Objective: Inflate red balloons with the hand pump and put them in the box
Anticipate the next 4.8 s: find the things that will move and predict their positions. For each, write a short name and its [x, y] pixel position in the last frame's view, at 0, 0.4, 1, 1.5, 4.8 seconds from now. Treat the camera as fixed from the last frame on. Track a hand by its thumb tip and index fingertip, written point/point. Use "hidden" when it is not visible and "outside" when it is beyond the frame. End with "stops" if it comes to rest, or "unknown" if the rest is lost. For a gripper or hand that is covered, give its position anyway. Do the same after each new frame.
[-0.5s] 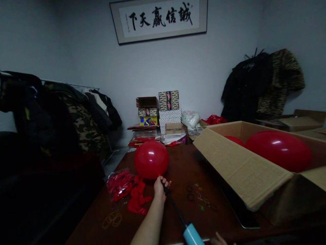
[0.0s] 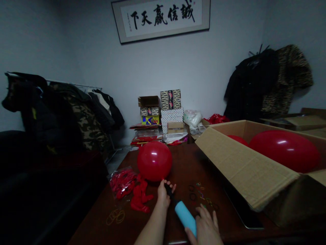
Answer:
light blue hand pump: [184, 215] [178, 210] [192, 232] [191, 225] [188, 220]
right hand: [189, 226]/[194, 221] [181, 218]/[186, 216] unknown

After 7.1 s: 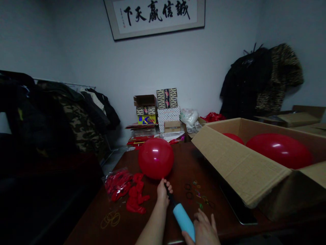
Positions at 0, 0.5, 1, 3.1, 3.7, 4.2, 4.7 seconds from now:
inflated red balloon: [156, 159] [157, 157] [154, 159] [152, 160] [156, 158] [153, 156] [149, 160]
light blue hand pump: [182, 217] [195, 235] [189, 225] [186, 218] [182, 207] [191, 228] [189, 219]

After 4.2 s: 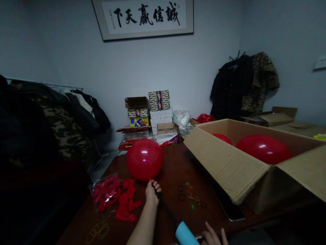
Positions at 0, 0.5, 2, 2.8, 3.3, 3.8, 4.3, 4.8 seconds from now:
inflated red balloon: [145, 159] [140, 164] [142, 163] [150, 160] [147, 161] [148, 162] [147, 161] [147, 159]
light blue hand pump: [183, 231] [180, 222] [179, 221] [177, 224] [186, 236] [175, 219] [177, 221] [185, 232]

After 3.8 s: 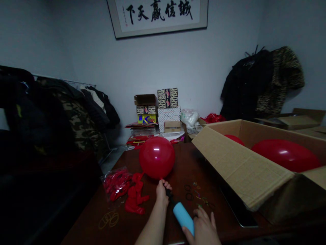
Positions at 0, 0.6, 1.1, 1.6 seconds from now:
light blue hand pump: [183, 216] [184, 219] [193, 231] [183, 216]

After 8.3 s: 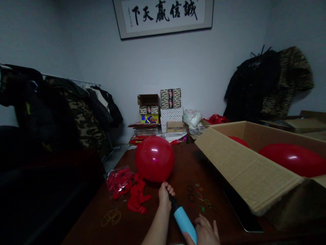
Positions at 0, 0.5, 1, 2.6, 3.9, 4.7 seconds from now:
inflated red balloon: [155, 159] [158, 157] [156, 159] [155, 159] [157, 156] [148, 159]
light blue hand pump: [184, 221] [192, 238] [186, 226] [188, 224] [183, 220] [188, 210]
left hand: [166, 181]/[166, 186] [164, 179]/[164, 183] [167, 183]/[167, 187] [167, 180]/[166, 185] [152, 174]/[153, 180] [146, 177]/[149, 180]

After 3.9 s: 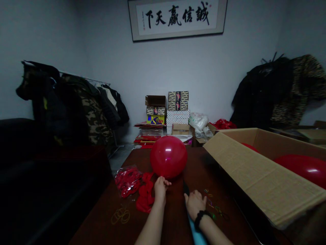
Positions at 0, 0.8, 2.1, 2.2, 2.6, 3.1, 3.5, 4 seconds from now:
inflated red balloon: [169, 157] [162, 160] [174, 162] [175, 161] [180, 163] [178, 161] [178, 164] [160, 164]
light blue hand pump: [195, 225] [201, 215] stops
small rubber band: hidden hidden hidden hidden hidden [207, 189] [197, 173] [173, 162]
left hand: [163, 175]/[165, 181] [160, 177]/[162, 180] [169, 175]/[169, 176] [169, 175]/[169, 176] [170, 173]/[170, 175] [169, 171]/[170, 173] [171, 172]/[171, 173] [173, 173]/[175, 169]
right hand: [187, 194]/[190, 198] [166, 179]/[160, 173] [216, 196]/[218, 196] [218, 199]/[221, 200] [209, 190]/[211, 189] [206, 186]/[208, 187] [196, 175]/[195, 176] [174, 166]/[173, 167]

